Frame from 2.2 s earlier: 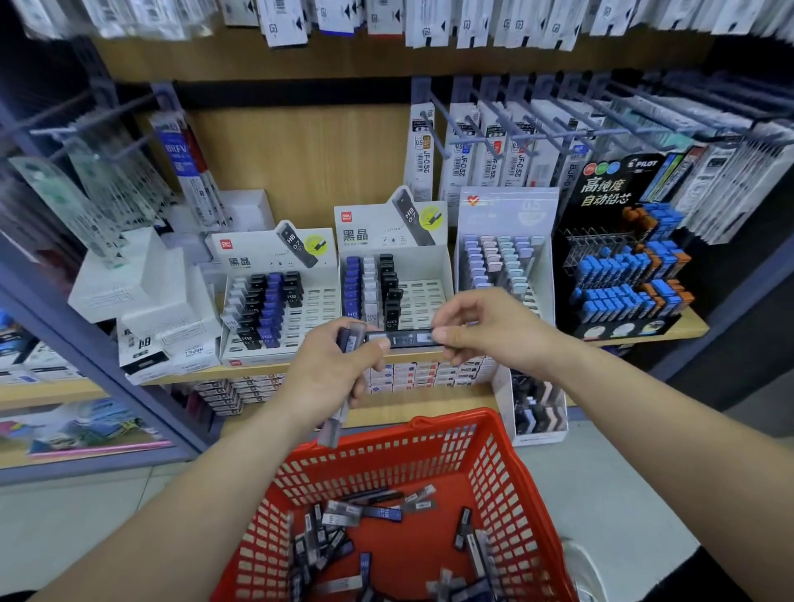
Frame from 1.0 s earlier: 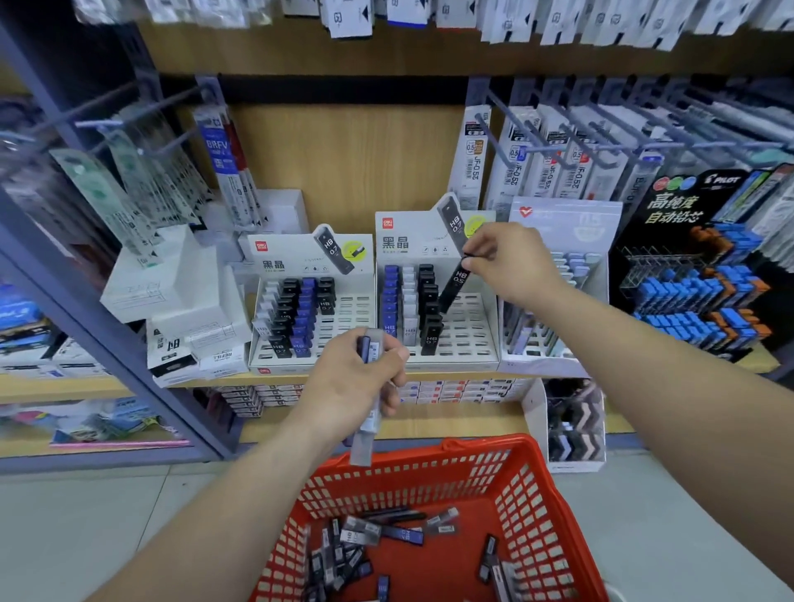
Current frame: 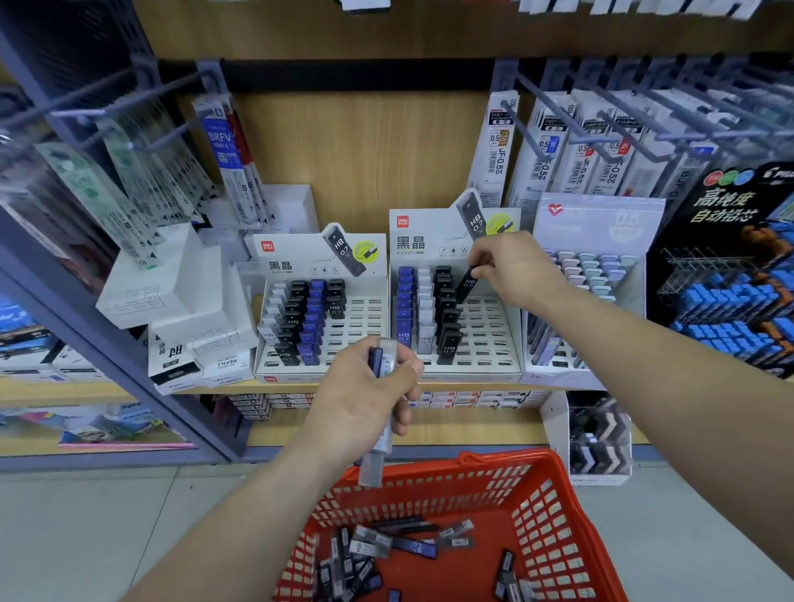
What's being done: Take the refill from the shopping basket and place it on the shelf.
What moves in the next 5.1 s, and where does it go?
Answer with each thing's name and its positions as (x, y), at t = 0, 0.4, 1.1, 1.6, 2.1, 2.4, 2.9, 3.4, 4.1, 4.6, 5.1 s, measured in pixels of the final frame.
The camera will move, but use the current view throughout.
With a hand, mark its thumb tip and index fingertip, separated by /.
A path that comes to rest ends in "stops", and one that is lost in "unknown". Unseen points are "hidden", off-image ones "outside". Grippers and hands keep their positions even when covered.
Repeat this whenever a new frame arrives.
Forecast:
grey lead refill case: (380, 416) (379, 417) (405, 409) (444, 412) (474, 382) (430, 340) (425, 348) hidden hidden (427, 346) (427, 346)
grey lead refill case: hidden hidden (381, 398) (388, 417) (360, 424) (339, 427) (339, 423) (406, 454) (459, 408) (523, 329) (484, 282)
blue lead refill case: (375, 362) (373, 361) (360, 394) (381, 416) (347, 433) (316, 431) (309, 426) (381, 418) (395, 390) (383, 431) (388, 389)
left hand: (415, 360)/(414, 364) (414, 356)/(412, 365) (392, 328)/(398, 341) (427, 388)/(418, 389) (383, 398)/(391, 393) (361, 394)/(365, 398) (361, 398)/(364, 399) (434, 429)/(429, 418) (445, 404)/(436, 371) (415, 393)/(426, 395) (407, 366)/(424, 357)
right hand: (479, 271)/(471, 267) (469, 263)/(462, 251) (423, 452)/(428, 444) (459, 412)/(467, 402) (472, 357)/(472, 336) (433, 317)/(445, 315) (428, 335)/(429, 336) (412, 387)/(416, 392) (457, 408)/(465, 399) (531, 300)/(543, 292) (491, 269)/(496, 264)

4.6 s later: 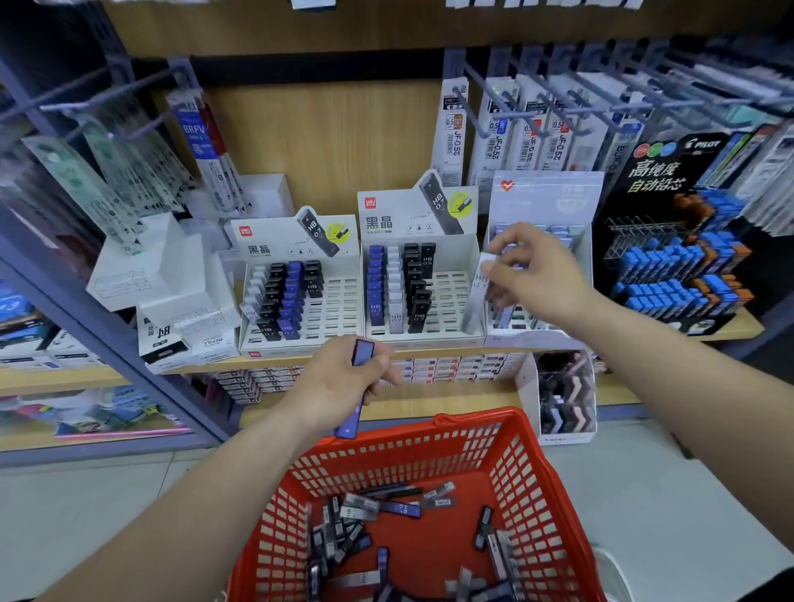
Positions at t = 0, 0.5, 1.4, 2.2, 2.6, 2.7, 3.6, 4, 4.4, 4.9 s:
grey lead refill case: (478, 293) (450, 258) (451, 258) (444, 261) stops
blue lead refill case: (355, 387) (361, 355) (368, 336) (403, 362) (404, 329) (400, 335) (475, 295) (465, 258) stops
left hand: (383, 352)/(393, 355) (374, 329)/(390, 321) (368, 326)/(378, 320) (407, 347)/(413, 335) (385, 330)/(376, 314) (385, 325)/(370, 307) (421, 326)/(412, 297) (410, 337)/(396, 283) (410, 334)/(396, 283) (392, 332)/(377, 284)
right hand: (483, 266)/(492, 257) (453, 244)/(457, 238) (452, 244)/(454, 242) (404, 308)/(424, 324) (434, 319)/(444, 332) (426, 346)/(436, 354) (482, 272)/(486, 265) (471, 245)/(468, 240) (476, 248)/(472, 246) (462, 242)/(462, 235)

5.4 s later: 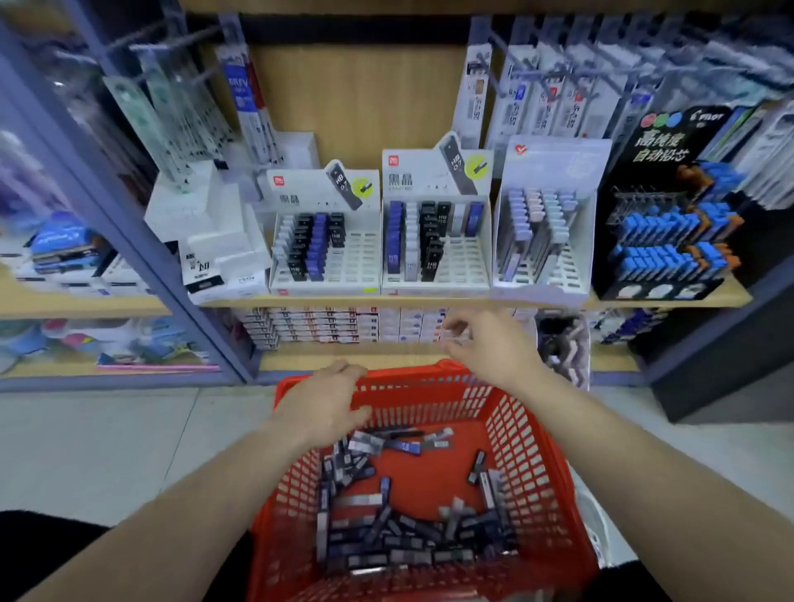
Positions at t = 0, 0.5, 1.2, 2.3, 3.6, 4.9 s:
bunch of lead refill cases: hidden hidden (348, 455) (373, 468) (354, 445) (386, 461)
left hand: (372, 404)/(364, 364) (359, 483)/(345, 444) (366, 470)/(332, 439) (364, 476)/(351, 463) (363, 444)/(358, 438) (396, 454)/(389, 455)
right hand: (442, 341)/(445, 330) (430, 457)/(433, 429) (390, 463)/(402, 425) (391, 483)/(399, 448) (404, 457)/(415, 460) (399, 454)/(396, 454)

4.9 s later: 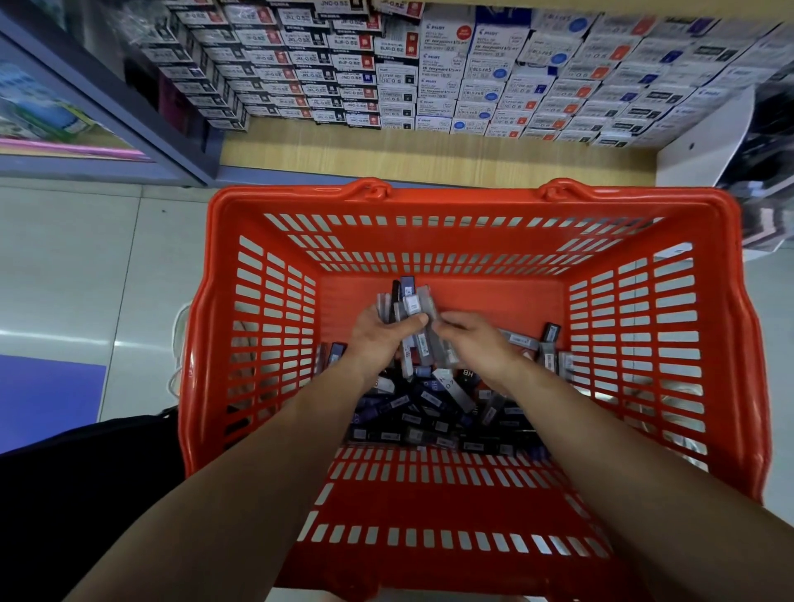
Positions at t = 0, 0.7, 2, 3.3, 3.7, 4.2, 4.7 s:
bunch of lead refill cases: (411, 323) (408, 328) (344, 311) (398, 304) (401, 289) hidden hidden
grey lead refill case: hidden hidden hidden (472, 290) (572, 274) hidden hidden
black lead refill case: hidden hidden hidden (471, 312) (508, 269) hidden hidden
black lead refill case: hidden (399, 289) (407, 294) (434, 306) (453, 305) (515, 264) (502, 91)
left hand: (427, 317)/(415, 314) (431, 315)/(424, 312) (373, 308)/(351, 302) (439, 289)/(428, 286) (483, 273)/(442, 250) unknown
right hand: (432, 319)/(426, 313) (425, 328)/(425, 315) (403, 354)/(400, 334) (450, 298)/(449, 309) (486, 307)/(487, 298) unknown

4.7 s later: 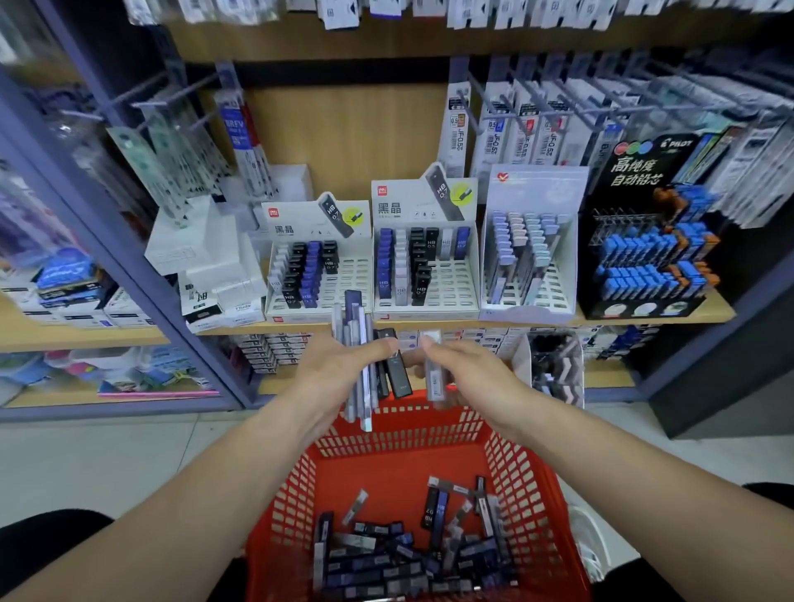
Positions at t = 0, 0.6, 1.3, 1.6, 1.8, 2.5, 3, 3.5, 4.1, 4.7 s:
bunch of lead refill cases: (356, 360) (369, 340) (195, 333) (154, 337) (161, 332) (191, 315) (229, 313) (215, 308) (218, 302) (230, 310)
grey lead refill case: (433, 366) (448, 309) (287, 281) (264, 275) (267, 282) hidden hidden hidden hidden hidden
black lead refill case: (395, 364) (405, 346) (237, 339) (196, 340) (204, 334) (231, 315) (314, 292) (330, 264) (323, 257) (323, 257)
black lead refill case: (381, 372) (391, 358) (226, 353) (188, 357) (195, 351) (225, 332) (256, 329) (243, 320) (250, 313) (327, 267)
left hand: (407, 341)/(366, 334) (413, 323)/(381, 312) (238, 318)/(225, 316) (196, 321)/(181, 322) (200, 318)/(188, 311) (227, 289)/(210, 285) (266, 291)/(240, 296) (250, 284)/(217, 306) (253, 276)/(232, 297) (260, 292)/(245, 299)
right hand: (420, 335)/(400, 361) (439, 312)/(430, 296) (288, 261)/(291, 257) (265, 274)/(264, 269) (270, 278)/(266, 276) (230, 300)/(219, 278) (312, 274)/(307, 267) (332, 259)/(328, 254) (267, 283)/(270, 278) (338, 268)/(331, 254)

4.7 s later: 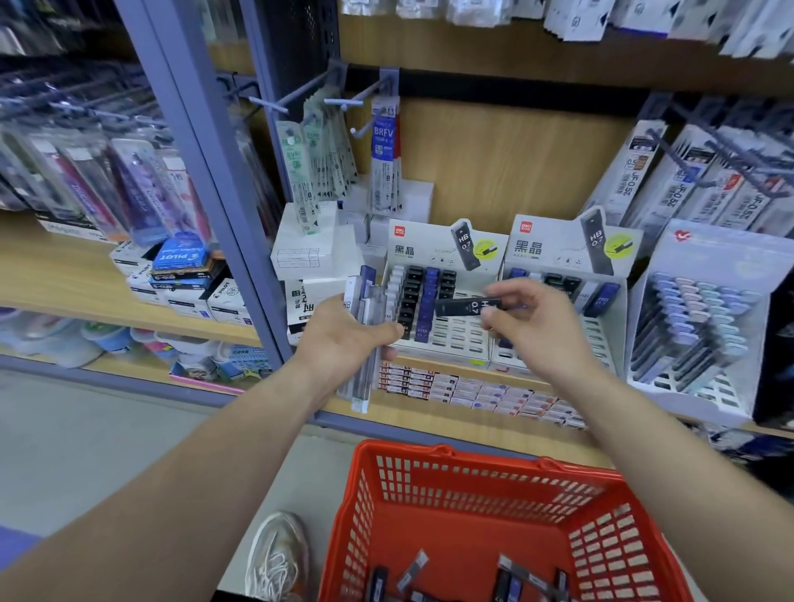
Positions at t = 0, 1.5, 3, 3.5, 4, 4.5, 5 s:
bunch of lead refill cases: (362, 339) (416, 347) (494, 355) (495, 357) (503, 362) (494, 354) (496, 357)
black lead refill case: (469, 307) hidden (452, 305) stops
grey lead refill case: hidden (430, 338) (550, 357) (584, 384) (617, 298) (595, 301) (591, 301)
left hand: (398, 324)/(380, 329) (461, 349)/(448, 341) (542, 353)/(520, 345) (535, 350)/(519, 343) (540, 353)/(518, 346) (526, 344)/(507, 335) (529, 342)/(504, 327)
right hand: (484, 312)/(483, 295) (442, 328)/(442, 305) (565, 363)/(552, 366) (580, 398)/(567, 335) (628, 285)/(634, 278) (604, 292)/(609, 288) (603, 286)/(601, 282)

